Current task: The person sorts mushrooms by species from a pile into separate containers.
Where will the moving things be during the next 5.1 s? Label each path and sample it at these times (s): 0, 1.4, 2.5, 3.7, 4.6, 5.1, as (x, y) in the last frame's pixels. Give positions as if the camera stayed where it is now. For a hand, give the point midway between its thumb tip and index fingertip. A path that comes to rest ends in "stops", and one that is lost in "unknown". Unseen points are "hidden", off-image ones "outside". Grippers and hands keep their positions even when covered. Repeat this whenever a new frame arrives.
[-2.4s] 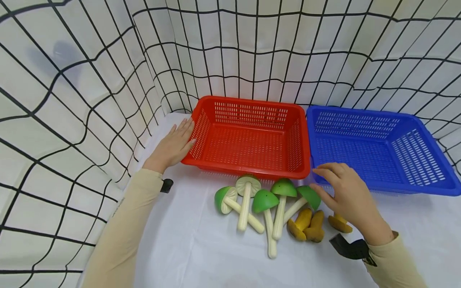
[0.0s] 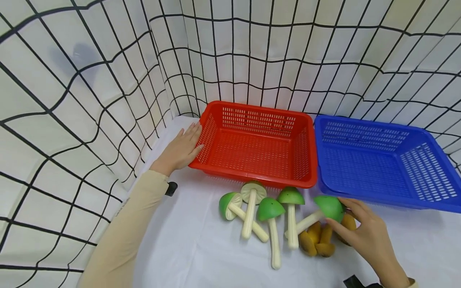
green-capped toy mushroom with white stem: (319, 214) (333, 201) (292, 166) (276, 141) (261, 142) (265, 148)
right hand: (323, 210) (341, 199) (298, 157) (278, 129) (262, 133) (261, 139)

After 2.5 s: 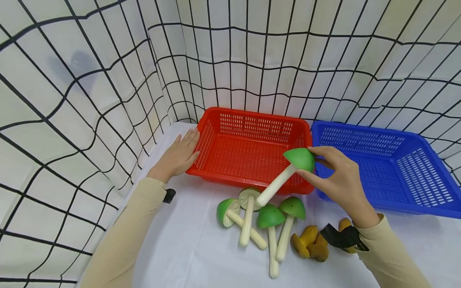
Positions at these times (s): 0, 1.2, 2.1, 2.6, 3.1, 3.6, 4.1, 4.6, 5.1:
green-capped toy mushroom with white stem: (289, 171) (273, 146) (259, 148) (262, 154) (264, 159) (262, 158) stops
right hand: (296, 163) (275, 135) (259, 138) (258, 145) (259, 148) (262, 144) (279, 158) (303, 188) (309, 205)

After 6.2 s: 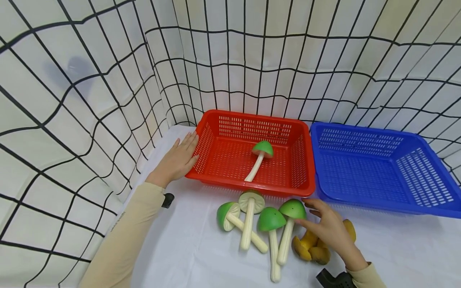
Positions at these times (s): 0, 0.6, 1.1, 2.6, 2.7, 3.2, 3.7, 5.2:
green-capped toy mushroom with white stem: (288, 227) (288, 227) (289, 228) (300, 227) (301, 226) (301, 226) (299, 221) (293, 171)
right hand: (288, 210) (285, 207) (285, 209) (299, 210) (300, 210) (302, 210) (302, 206) (298, 157)

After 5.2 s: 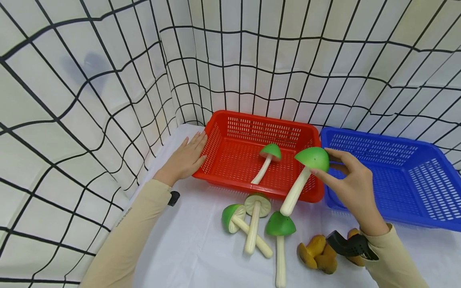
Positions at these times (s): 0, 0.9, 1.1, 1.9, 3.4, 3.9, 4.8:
green-capped toy mushroom with white stem: (303, 176) (290, 146) (289, 144) (284, 158) (287, 167) stops
right hand: (309, 161) (291, 132) (290, 131) (282, 144) (290, 150) (309, 202) (284, 264)

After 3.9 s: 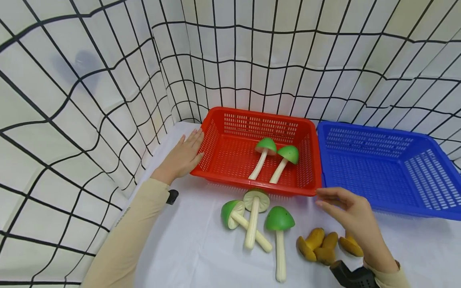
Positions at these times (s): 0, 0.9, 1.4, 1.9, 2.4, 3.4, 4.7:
green-capped toy mushroom with white stem: (279, 238) (279, 238) (279, 238) (280, 239) (279, 237) (294, 227) (304, 214)
right hand: (306, 196) (283, 259) (274, 262) (270, 265) (271, 260) (283, 249) (292, 241)

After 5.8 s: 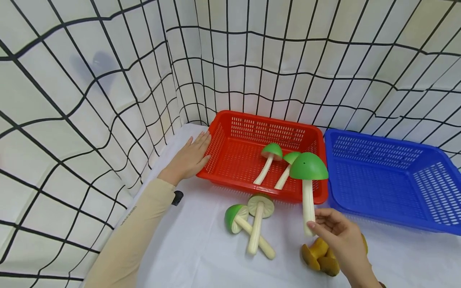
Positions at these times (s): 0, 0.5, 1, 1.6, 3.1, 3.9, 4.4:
green-capped toy mushroom with white stem: (308, 188) (298, 164) (282, 145) (259, 140) (245, 167) (243, 175) (243, 175)
right hand: (299, 217) (289, 193) (277, 172) (258, 161) (254, 170) (264, 173) (262, 216)

